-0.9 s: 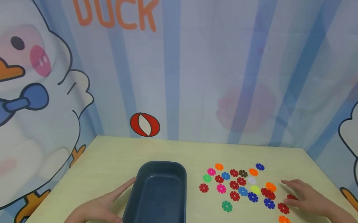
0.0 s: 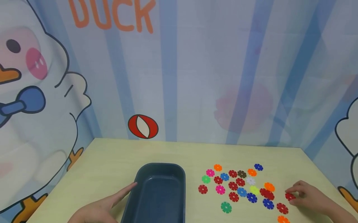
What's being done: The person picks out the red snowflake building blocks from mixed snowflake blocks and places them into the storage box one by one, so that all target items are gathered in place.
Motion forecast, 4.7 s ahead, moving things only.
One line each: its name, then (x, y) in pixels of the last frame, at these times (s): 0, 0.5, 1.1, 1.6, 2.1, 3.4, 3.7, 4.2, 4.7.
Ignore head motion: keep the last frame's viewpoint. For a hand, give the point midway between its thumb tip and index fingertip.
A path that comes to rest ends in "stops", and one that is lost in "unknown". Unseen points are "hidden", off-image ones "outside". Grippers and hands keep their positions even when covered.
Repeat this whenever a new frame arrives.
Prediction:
red snowflake block: (290, 196) (290, 196) (289, 193) (259, 179) (217, 179) (144, 211) (140, 218) (140, 220) hidden
right hand: (276, 190) (277, 190) (276, 186) (251, 173) (212, 173) (147, 201) (145, 206) (147, 211) (146, 211)

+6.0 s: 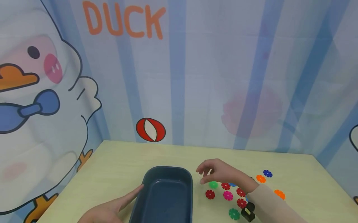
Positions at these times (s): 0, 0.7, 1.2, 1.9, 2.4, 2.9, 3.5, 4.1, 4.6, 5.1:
red snowflake block: (210, 194) (210, 194) (210, 194) (212, 194) (205, 179) (183, 180) (160, 196) (151, 209) (152, 215) (152, 215)
right hand: (196, 172) (204, 186) (204, 188) (208, 186) (201, 172) (180, 173) (160, 187) (152, 199) (154, 204) (153, 205)

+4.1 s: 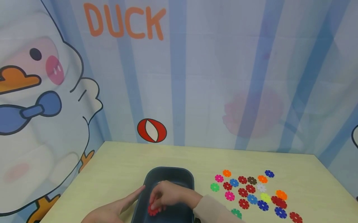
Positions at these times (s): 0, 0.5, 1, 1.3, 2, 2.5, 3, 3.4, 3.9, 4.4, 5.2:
red snowflake block: (244, 204) (244, 204) (244, 204) (244, 204) (244, 204) (244, 204) (244, 204) (243, 203) (244, 203) (245, 203) (219, 181)
right hand: (154, 200) (156, 205) (155, 206) (154, 202) (183, 180) (218, 187) (231, 195) (235, 197) (236, 198) (237, 197) (213, 174)

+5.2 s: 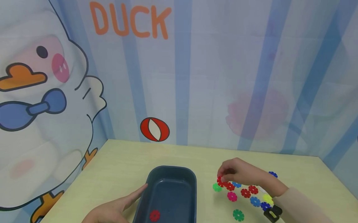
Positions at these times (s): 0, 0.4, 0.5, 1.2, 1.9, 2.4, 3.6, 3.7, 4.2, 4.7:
red snowflake block: (222, 181) (191, 183) (185, 184) (162, 192) (158, 199) (158, 201) stops
right hand: (216, 175) (188, 176) (182, 177) (161, 183) (159, 190) (159, 192) (202, 170) (208, 171) (229, 179) (235, 186)

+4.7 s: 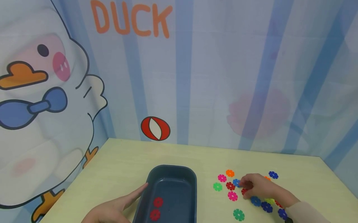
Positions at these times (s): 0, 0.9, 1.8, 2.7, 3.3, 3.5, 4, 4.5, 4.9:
red snowflake block: (246, 193) (247, 193) (218, 174) (174, 179) (163, 186) (161, 189) (161, 190) stops
right hand: (236, 186) (238, 185) (213, 167) (172, 172) (163, 179) (163, 180) (165, 181) (164, 181) (176, 170)

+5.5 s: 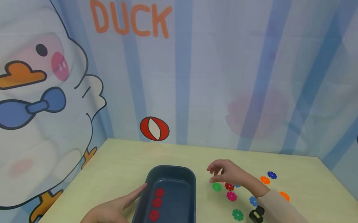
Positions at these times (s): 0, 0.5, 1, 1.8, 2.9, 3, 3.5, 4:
red snowflake block: (229, 186) (229, 186) (229, 185) (229, 184) (207, 176) (201, 178) (174, 203) (159, 220)
right hand: (206, 171) (221, 177) (224, 181) (225, 180) (205, 170) (199, 173) (175, 195) (163, 212)

